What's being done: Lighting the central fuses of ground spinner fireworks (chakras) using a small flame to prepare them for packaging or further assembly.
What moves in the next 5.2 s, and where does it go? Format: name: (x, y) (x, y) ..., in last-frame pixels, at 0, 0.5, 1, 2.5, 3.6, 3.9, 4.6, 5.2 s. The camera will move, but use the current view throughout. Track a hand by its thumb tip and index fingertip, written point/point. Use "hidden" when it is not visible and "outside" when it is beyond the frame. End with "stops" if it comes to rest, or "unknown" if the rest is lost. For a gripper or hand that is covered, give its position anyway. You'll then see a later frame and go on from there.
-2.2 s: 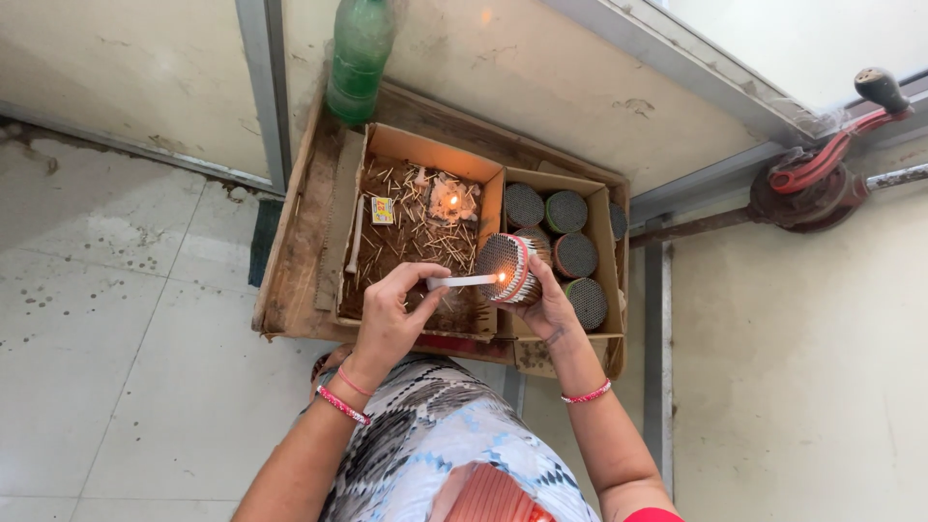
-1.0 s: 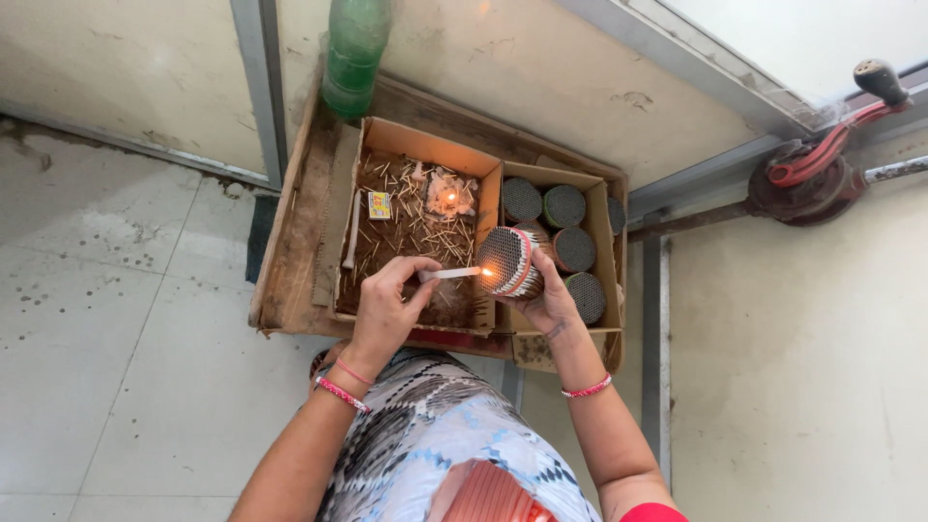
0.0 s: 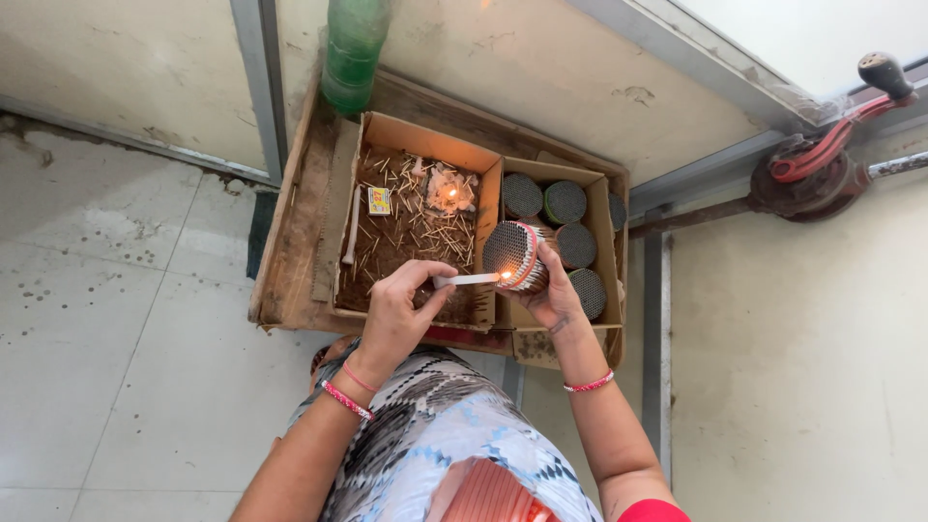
thin white lit candle: (467, 278) (460, 283) (445, 261) (452, 282) (447, 257) (439, 262) (452, 274) (422, 300)
round firework bundle with red band: (518, 257) (521, 254) (510, 261) (514, 257) (495, 280) (500, 276) (505, 269) (552, 283)
left hand: (449, 288)/(450, 273) (445, 290)/(444, 276) (429, 270)/(429, 254) (435, 291)/(434, 275) (429, 266)/(427, 252) (422, 269)/(419, 257) (433, 281)/(431, 268) (404, 308)/(400, 296)
right hand: (545, 245)/(519, 241) (552, 242)/(524, 238) (545, 250)/(517, 245) (548, 245)/(517, 241) (523, 268)/(499, 266) (527, 266)/(503, 264) (535, 258)/(509, 256) (568, 277)/(552, 272)

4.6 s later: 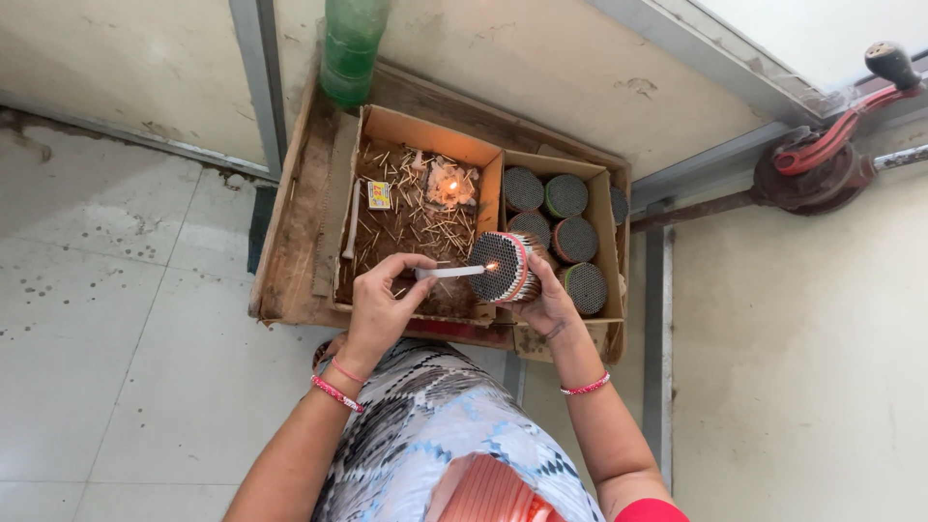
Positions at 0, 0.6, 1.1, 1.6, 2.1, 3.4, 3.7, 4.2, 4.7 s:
thin white lit candle: (451, 271) (421, 297) (447, 304) (427, 249) (470, 223) (441, 258) (438, 258) (432, 253) (432, 245)
round firework bundle with red band: (505, 267) (550, 280) (533, 295) stops
round firework bundle with green and orange bands: (584, 287) (584, 287) (586, 281) (584, 279) (492, 282) (494, 285) (496, 283) stops
left hand: (432, 279)/(430, 265) (402, 305)/(399, 293) (431, 315)/(426, 303) (412, 271)/(404, 259) (444, 244)/(443, 234) (421, 266)/(417, 251) (417, 266)/(413, 251) (413, 260)/(407, 245) (415, 253)/(408, 240)
right hand: (535, 255)/(509, 253) (568, 274)/(553, 269) (551, 283)/(562, 266) (572, 307)/(606, 253) (526, 264)/(486, 249) (520, 270)/(488, 273) (520, 266)/(488, 273) (522, 262)/(495, 266) (523, 258)/(498, 263)

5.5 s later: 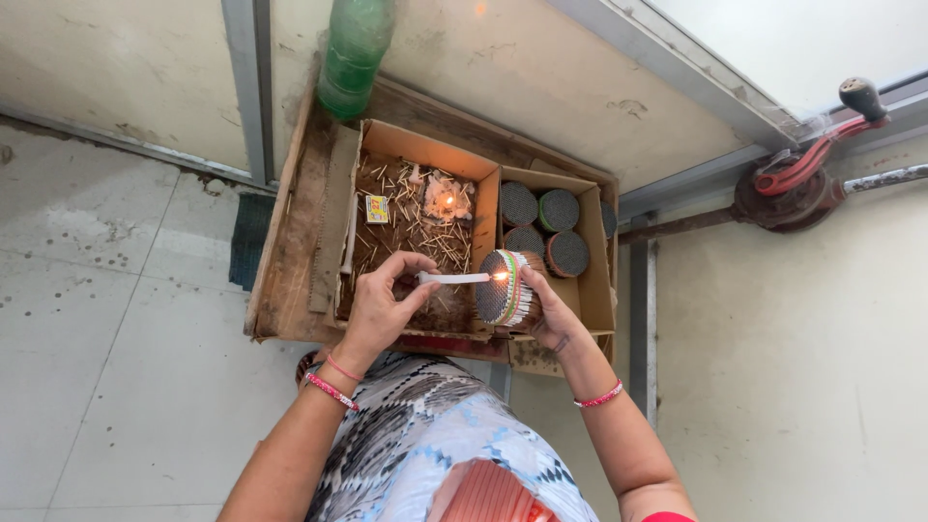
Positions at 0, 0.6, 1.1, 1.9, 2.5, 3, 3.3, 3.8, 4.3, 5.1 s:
thin white lit candle: (455, 278) (446, 274) (440, 267) (457, 274) (447, 270) (439, 262) (444, 269) (458, 278) (441, 272) (462, 286)
round firework bundle with green and orange bands: (509, 287) (510, 287) (506, 288) (514, 275) (514, 274) (510, 278) (513, 275) stops
left hand: (435, 285)/(432, 270) (428, 281)/(423, 267) (423, 274)/(415, 259) (439, 280)/(434, 265) (430, 276)/(425, 262) (424, 269)/(416, 253) (428, 275)/(421, 261) (440, 284)/(436, 270) (425, 278)/(418, 262) (444, 292)/(440, 276)
right hand: (529, 267)/(502, 275) (531, 266)/(502, 273) (533, 267)/(504, 273) (533, 253)/(508, 261) (536, 254)/(512, 259) (533, 260)/(510, 265) (536, 255)/(510, 259) stops

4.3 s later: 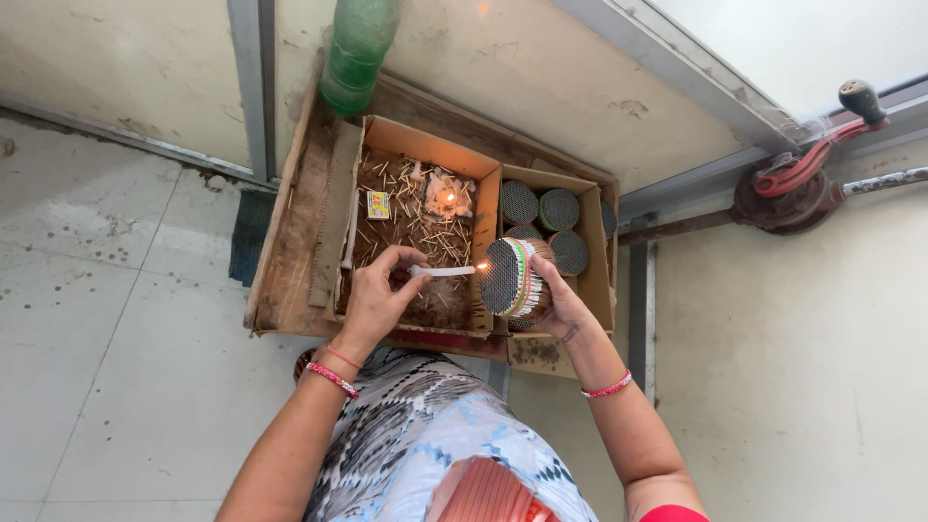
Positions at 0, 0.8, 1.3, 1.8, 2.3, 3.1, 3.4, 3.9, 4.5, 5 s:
thin white lit candle: (444, 271) (464, 285) (451, 275) (471, 286) (462, 281) (477, 286) (471, 288) (467, 289) (457, 271) (463, 278)
round firework bundle with green and orange bands: (515, 277) (520, 275) (519, 277) (525, 275) (529, 274) (532, 272) (533, 272) (534, 270) (529, 280) (526, 280)
left hand: (427, 277)/(421, 261) (446, 290)/(443, 275) (431, 281)/(429, 266) (450, 293)/(447, 276) (442, 285)/(438, 270) (455, 289)/(452, 272) (450, 291)/(448, 273) (451, 293)/(448, 274) (439, 275)/(435, 259) (444, 283)/(443, 263)
right hand: (542, 258)/(515, 262) (542, 254)/(515, 258) (546, 258)/(518, 260) (549, 256)/(521, 258) (558, 257)/(525, 261) (561, 252)/(528, 253) (564, 253)/(531, 254) (567, 253)/(534, 255) (559, 261)/(527, 258) (554, 260)/(525, 258)

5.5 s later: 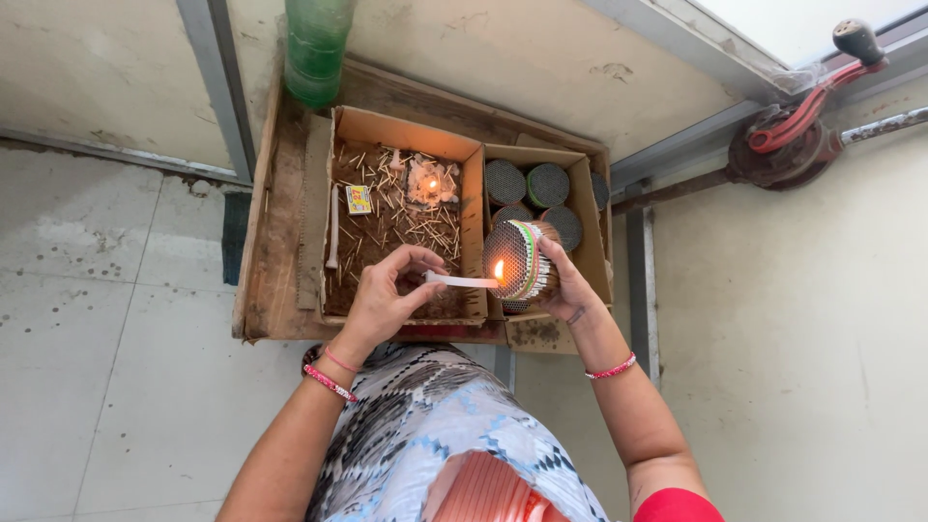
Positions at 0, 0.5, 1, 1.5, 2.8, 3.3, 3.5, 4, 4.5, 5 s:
thin white lit candle: (461, 281) (455, 283) (441, 258) (449, 253) (441, 269) (441, 223) (456, 224) (459, 207) (468, 189) (468, 186)
round firework bundle with green and orange bands: (522, 261) (524, 259) (517, 273) (510, 278) (519, 265) (471, 283) (462, 282) (459, 260) (464, 252) (462, 251)
left hand: (442, 288)/(438, 265) (438, 290)/(433, 266) (422, 264)/(417, 246) (429, 260)/(424, 241) (424, 280)/(419, 268) (426, 257)/(423, 244) (422, 261)/(423, 250) (440, 237)/(415, 178) (430, 190)/(403, 127) (453, 191)/(427, 115)
right hand: (547, 239)/(517, 239) (552, 238)/(524, 239) (545, 250)/(512, 249) (530, 256)/(500, 253) (545, 246)/(514, 238) (509, 270)/(468, 251) (499, 267)/(453, 256) (466, 254)/(433, 247) (487, 231)/(448, 219) (490, 228)/(454, 216)

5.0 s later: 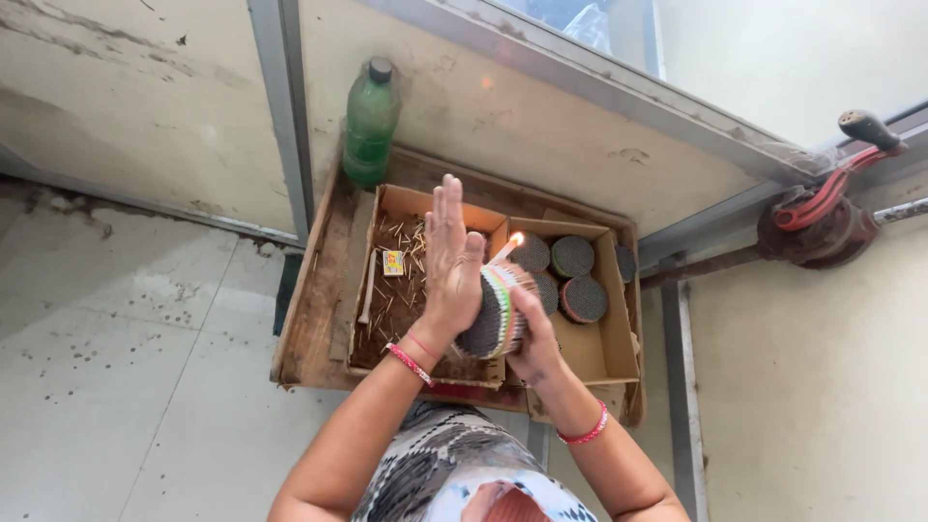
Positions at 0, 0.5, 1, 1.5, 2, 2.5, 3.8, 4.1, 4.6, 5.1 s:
thin white lit candle: (502, 254) (542, 244) (522, 262) (524, 256) (526, 250) (505, 256) (447, 318) (451, 318) (458, 330) (445, 325)
round firework bundle with green and orange bands: (494, 310) (527, 305) (515, 335) (477, 316) (524, 305) (507, 323) (505, 335) stops
left hand: (484, 253)/(467, 194) (492, 289)/(479, 231) (497, 257)/(483, 184) (544, 331)/(545, 244) (516, 322)/(510, 245) (475, 288)/(483, 269) (426, 327)/(425, 317) (431, 327)/(430, 316) (438, 339)/(435, 327) (426, 333)/(423, 323)
right hand: (521, 291)/(489, 279) (567, 296)/(534, 268) (543, 328)/(506, 304) (533, 312)/(505, 293) (528, 309)/(493, 290) (529, 313)/(493, 288) (524, 325)/(504, 324) stops

